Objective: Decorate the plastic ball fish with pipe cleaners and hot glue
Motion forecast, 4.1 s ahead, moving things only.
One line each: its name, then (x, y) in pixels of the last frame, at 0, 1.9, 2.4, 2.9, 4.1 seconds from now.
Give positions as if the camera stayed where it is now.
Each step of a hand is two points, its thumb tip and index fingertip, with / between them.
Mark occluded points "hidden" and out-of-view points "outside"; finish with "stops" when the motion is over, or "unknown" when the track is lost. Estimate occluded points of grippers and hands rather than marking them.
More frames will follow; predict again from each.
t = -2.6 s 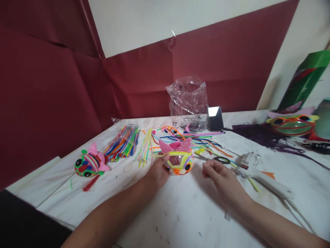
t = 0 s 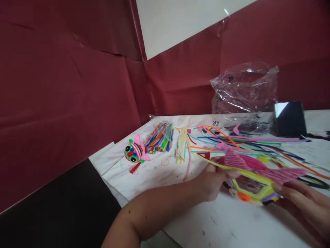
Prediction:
plastic ball fish with pink fins and yellow trim: (253, 179) (259, 180) (252, 173) (251, 171) (249, 172)
left hand: (245, 175)/(237, 163) (269, 193)/(251, 165) (260, 184)/(236, 150) (245, 171)/(233, 151) (269, 189)/(236, 153)

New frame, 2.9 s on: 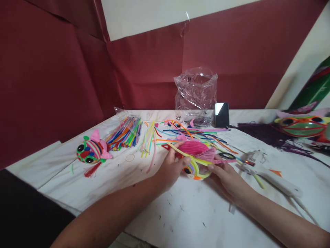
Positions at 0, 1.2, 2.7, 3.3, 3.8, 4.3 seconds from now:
plastic ball fish with pink fins and yellow trim: (195, 158) (193, 159) (189, 156) (192, 161) (189, 159) (182, 154)
left hand: (190, 158)/(185, 143) (203, 170)/(186, 144) (191, 166)/(190, 143) (197, 174)/(192, 148) (192, 170)/(187, 146) (186, 151)/(177, 138)
right hand: (204, 163)/(197, 147) (203, 163)/(194, 151) (205, 176)/(201, 165) (204, 168)/(201, 172) (224, 144)/(220, 142) (316, 151)/(310, 158)

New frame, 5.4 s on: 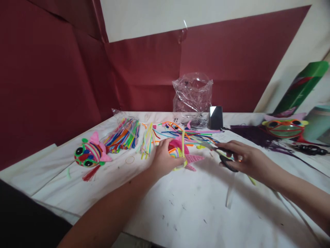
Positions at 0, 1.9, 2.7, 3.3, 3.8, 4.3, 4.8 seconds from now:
plastic ball fish with pink fins and yellow trim: (179, 153) (188, 165) (183, 155) (183, 153) (188, 153) (196, 160) (195, 159)
black-handled scissors: (222, 155) (211, 168) (211, 143) (216, 148) stops
left hand: (183, 159)/(175, 140) (197, 172)/(187, 150) (188, 160)/(178, 142) (184, 151)/(173, 142) (182, 147)/(181, 140) (192, 156)/(184, 143) (192, 157)/(183, 143)
right hand: (221, 158)/(214, 147) (209, 168)/(202, 164) (213, 147)/(207, 142) (207, 164)/(198, 163) (204, 159)/(205, 148) (203, 164)/(202, 148) (204, 164)/(202, 149)

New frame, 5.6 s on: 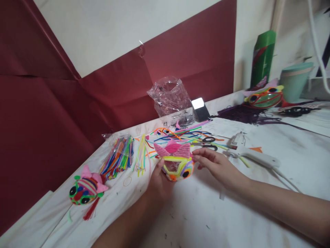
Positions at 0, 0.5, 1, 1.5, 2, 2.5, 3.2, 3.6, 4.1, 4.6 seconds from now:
plastic ball fish with pink fins and yellow trim: (176, 162) (180, 164) (179, 162) (184, 164) (182, 165) (180, 163) (177, 163) (177, 161) (181, 162) (181, 163)
left hand: (164, 156)/(172, 149) (170, 160)/(176, 153) (167, 157)/(173, 149) (176, 163)/(171, 149) (185, 171)/(169, 152) (190, 177)/(167, 153) (181, 168)/(163, 152) (172, 160)/(168, 150) (180, 163)/(171, 150) (182, 163)/(170, 153)
right hand: (192, 156)/(190, 157) (191, 164)/(187, 153) (191, 160)/(183, 150) (188, 170)/(186, 148) (189, 168)/(185, 150) (189, 170)/(184, 153) (187, 176)/(185, 151) (187, 168)/(185, 152) (188, 166)/(186, 153) (190, 167)/(185, 154)

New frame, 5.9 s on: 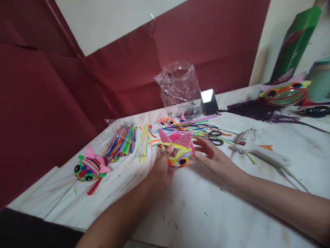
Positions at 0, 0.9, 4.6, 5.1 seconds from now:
plastic ball fish with pink fins and yellow trim: (178, 150) (157, 140) (178, 148) (177, 150)
white hot glue gun: (259, 151) (259, 151) (216, 149) (210, 152)
left hand: (175, 144)/(173, 143) (148, 135)/(153, 137) (186, 157)/(176, 138) (188, 159)/(177, 139)
right hand: (192, 153)/(193, 142) (209, 130)/(214, 144) (202, 157)/(200, 178) (199, 162)/(196, 178)

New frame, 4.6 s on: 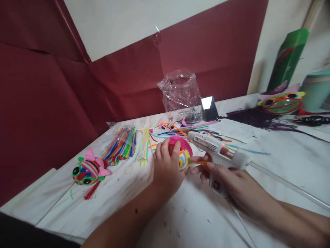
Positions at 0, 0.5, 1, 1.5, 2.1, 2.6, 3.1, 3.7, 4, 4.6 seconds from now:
plastic ball fish with pink fins and yellow trim: (180, 152) (179, 153) (179, 154) (172, 150) (168, 148) stops
white hot glue gun: (219, 153) (213, 156) (212, 159) (216, 164) (204, 174) stops
left hand: (188, 161)/(178, 141) (190, 164)/(179, 143) (190, 164)/(179, 145) (177, 154)/(165, 139) (173, 154)/(161, 137) stops
right hand: (205, 161)/(203, 182) (201, 166)/(199, 183) (201, 165)/(203, 177) (204, 174)/(200, 171) (200, 183)/(201, 186) (197, 181)/(204, 186) (198, 179)/(209, 188) stops

